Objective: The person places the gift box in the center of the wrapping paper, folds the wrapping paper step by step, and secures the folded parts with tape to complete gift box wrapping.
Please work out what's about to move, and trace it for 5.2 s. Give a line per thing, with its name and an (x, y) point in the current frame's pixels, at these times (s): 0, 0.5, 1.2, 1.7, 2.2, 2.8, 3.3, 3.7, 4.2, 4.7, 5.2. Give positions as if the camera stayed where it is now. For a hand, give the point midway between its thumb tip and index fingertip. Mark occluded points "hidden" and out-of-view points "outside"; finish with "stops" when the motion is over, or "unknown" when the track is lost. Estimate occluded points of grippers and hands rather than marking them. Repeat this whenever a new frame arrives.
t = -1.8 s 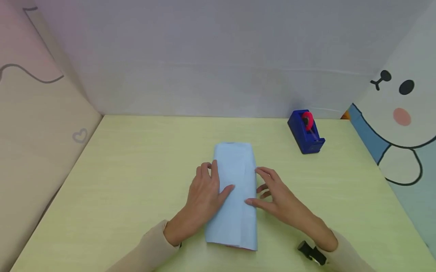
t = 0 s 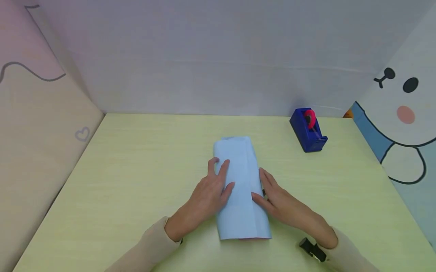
left hand: (230, 172) (232, 182) (237, 217) (229, 205) (217, 203) (220, 205) (227, 213) (234, 205) (237, 196) (240, 192) (234, 180)
right hand: (255, 182) (248, 189) (247, 191) (248, 190) (248, 190) (248, 190) (248, 190) (248, 189) (249, 187) (252, 184) (254, 184)

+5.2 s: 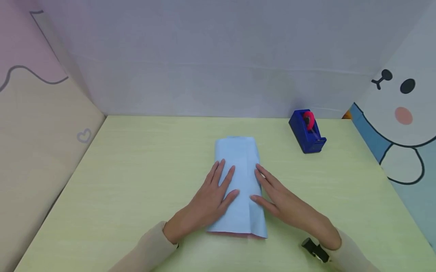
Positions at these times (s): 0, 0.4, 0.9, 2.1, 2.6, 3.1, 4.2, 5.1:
left hand: (234, 180) (236, 179) (237, 179) (237, 180) (237, 180) (237, 180) (237, 180) (222, 169)
right hand: (253, 184) (252, 184) (254, 176) (251, 141) (247, 140) (249, 140) (254, 138) (256, 168)

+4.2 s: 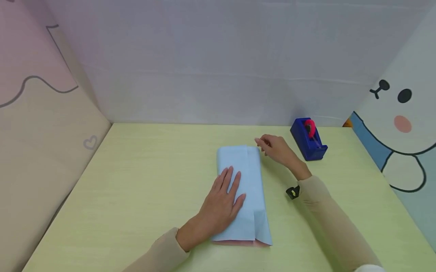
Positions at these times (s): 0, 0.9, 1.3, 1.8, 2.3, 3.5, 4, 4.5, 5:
left hand: (241, 185) (225, 175) (219, 174) (223, 173) (230, 181) (239, 189) stops
right hand: (256, 144) (259, 173) (260, 180) (258, 180) (257, 181) (262, 174) (279, 160) (295, 151) (311, 146)

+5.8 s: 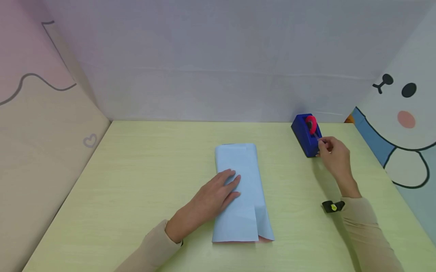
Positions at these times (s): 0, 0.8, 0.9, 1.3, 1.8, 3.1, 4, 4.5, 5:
small piece of clear tape: hidden hidden hidden (322, 144) (324, 147) (325, 148) (325, 148) (316, 147) (310, 152)
right hand: (320, 141) (320, 140) (321, 140) (324, 143) (324, 147) (324, 144) (324, 145) (313, 145) (309, 149)

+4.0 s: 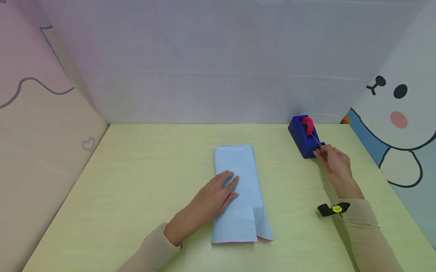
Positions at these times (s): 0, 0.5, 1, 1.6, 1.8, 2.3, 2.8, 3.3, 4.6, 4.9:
small piece of clear tape: (321, 149) (312, 148) (307, 153) (303, 154) (299, 155) (290, 159) (281, 161) (273, 164) (248, 174) (247, 175)
right hand: (320, 145) (309, 146) (305, 150) (301, 154) (299, 155) (291, 155) (282, 160) (273, 163) (249, 173) (248, 174)

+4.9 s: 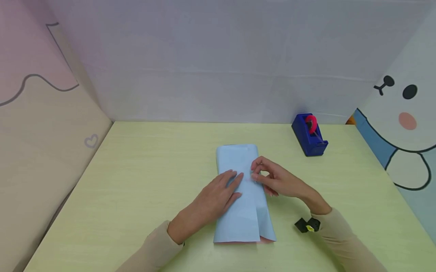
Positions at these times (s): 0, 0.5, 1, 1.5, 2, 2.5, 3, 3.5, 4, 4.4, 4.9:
left hand: (241, 186) (243, 188) (243, 188) (243, 188) (243, 189) (243, 189) (241, 188) (238, 191) (235, 198) stops
right hand: (252, 174) (253, 175) (253, 175) (252, 175) (252, 177) (255, 177) (258, 179) (258, 186) (253, 196) (250, 197) (252, 193)

